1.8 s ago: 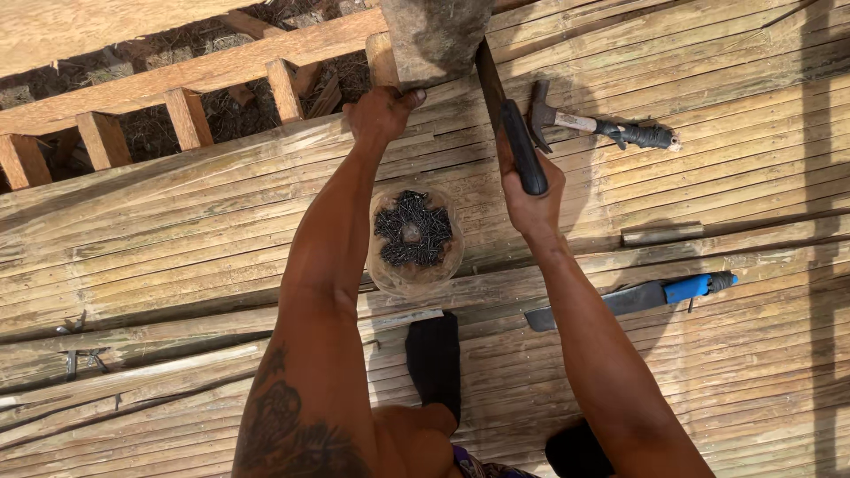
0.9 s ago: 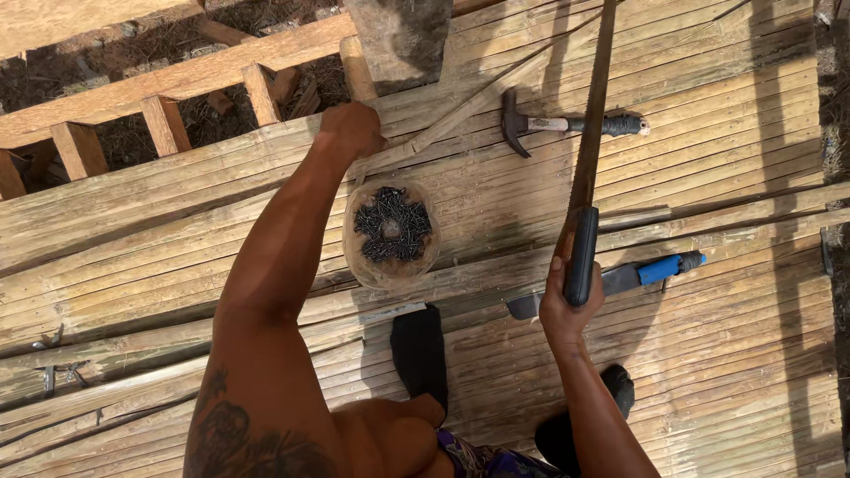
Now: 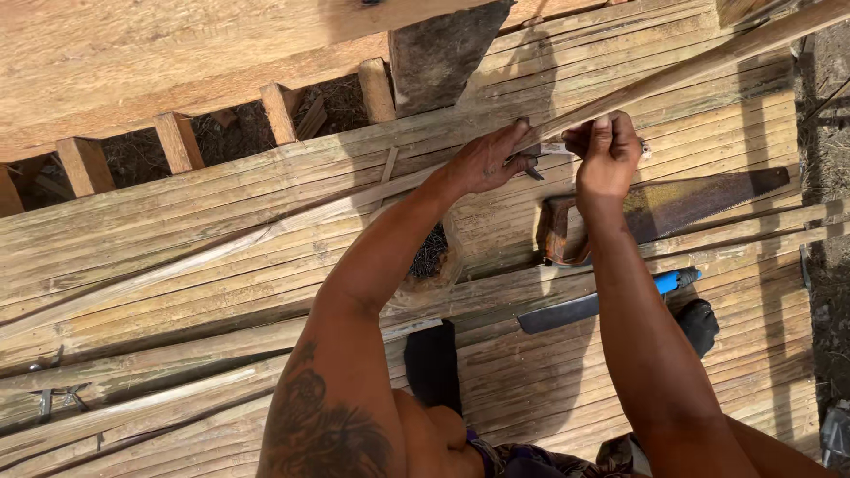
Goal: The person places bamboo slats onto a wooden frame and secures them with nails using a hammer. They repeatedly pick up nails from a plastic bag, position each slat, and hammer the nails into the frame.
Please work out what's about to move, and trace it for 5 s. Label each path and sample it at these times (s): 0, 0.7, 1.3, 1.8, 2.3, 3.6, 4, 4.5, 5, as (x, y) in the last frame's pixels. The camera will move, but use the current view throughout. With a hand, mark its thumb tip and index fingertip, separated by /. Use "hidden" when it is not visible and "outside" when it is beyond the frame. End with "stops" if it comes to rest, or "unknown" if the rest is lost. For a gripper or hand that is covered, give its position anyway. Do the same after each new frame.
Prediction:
claw hammer: (558, 149) (558, 149) (558, 149) (558, 149) (558, 149) (687, 147) (700, 136) stops
long bamboo slat: (266, 232) (225, 271) (270, 227) stops
short bamboo slat: (691, 69) (584, 146) (593, 106) (649, 98) (592, 96) (721, 64) (757, 3) hidden hidden
clear plastic container of nails: (428, 255) (428, 255) (469, 241) (471, 240) (575, 161) stops
left hand: (531, 161)/(525, 117) (470, 194)/(468, 166) (470, 179)/(486, 180) (455, 185)/(446, 192) (463, 214)/(459, 208) (590, 107)/(601, 94) (638, 49)/(644, 31) (569, 54)/(569, 43) outside
right hand: (608, 103)/(595, 116) (605, 124)/(589, 126) (596, 86)/(575, 92) (626, 86)/(613, 93) (559, 95)/(554, 100) (661, 146)/(662, 156) (671, 139)/(672, 144) (665, 137)/(664, 144) (672, 133)/(666, 136)

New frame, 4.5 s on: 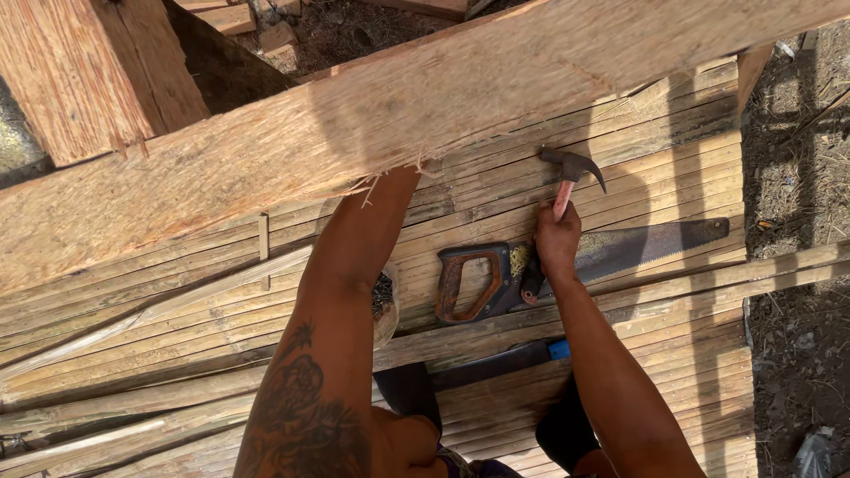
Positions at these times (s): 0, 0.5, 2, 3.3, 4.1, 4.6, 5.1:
claw hammer: (559, 210) (565, 208) (635, 49) outside (629, 73) (607, 57) (590, 88)
left hand: (439, 126)/(441, 114) (474, 58)/(474, 46) (599, 4)/(609, 3) (499, 70)/(509, 46) (457, 90)/(484, 76) (504, 121)/(495, 80) (358, 281)/(358, 276)
right hand: (543, 207)/(543, 213) (548, 203)/(546, 204) (600, 108)/(616, 94) (619, 98)/(626, 79) (612, 68)/(619, 75) (593, 74)/(598, 89) (579, 108)/(581, 103)

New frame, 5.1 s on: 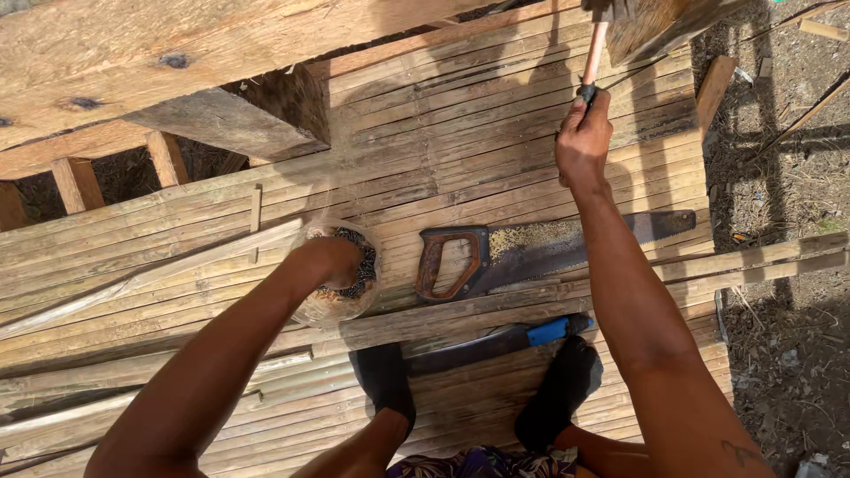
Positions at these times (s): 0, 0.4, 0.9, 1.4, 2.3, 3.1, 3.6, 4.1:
claw hammer: (588, 82) (585, 105) (572, 151) (571, 150) (576, 112) (580, 94) (545, 86) (481, 156)
left hand: (351, 274)/(351, 269) (368, 255)/(374, 244) (372, 252)/(374, 250) (396, 254)/(393, 235) (496, 45)/(493, 29) (473, 96)/(470, 68) (463, 110)/(456, 80) (374, 266)/(372, 267)
right hand: (577, 105)/(579, 101) (575, 114)/(575, 123) (565, 167)/(569, 167) (562, 172)/(568, 167) (572, 135)/(569, 127) (560, 104)/(567, 96) (539, 115)/(544, 124) (479, 179)/(485, 183)

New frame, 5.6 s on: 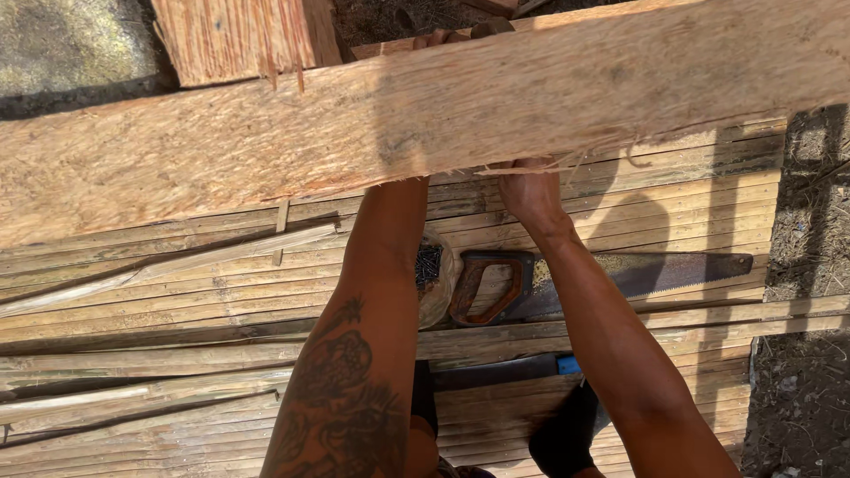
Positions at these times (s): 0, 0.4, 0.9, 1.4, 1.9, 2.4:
claw hammer: hidden (533, 126) (530, 119) (511, 119) (502, 145) (503, 148)
left hand: (452, 80)/(446, 70) (450, 80)/(443, 67) (449, 82)/(441, 64) (443, 101)/(435, 78) (429, 245)/(420, 241) (411, 267)/(409, 264)
right hand: (508, 165)/(507, 167) (527, 144)/(533, 146) (520, 129)/(525, 128) (510, 134)/(524, 135) (499, 170)/(509, 173) (501, 167)/(509, 169)

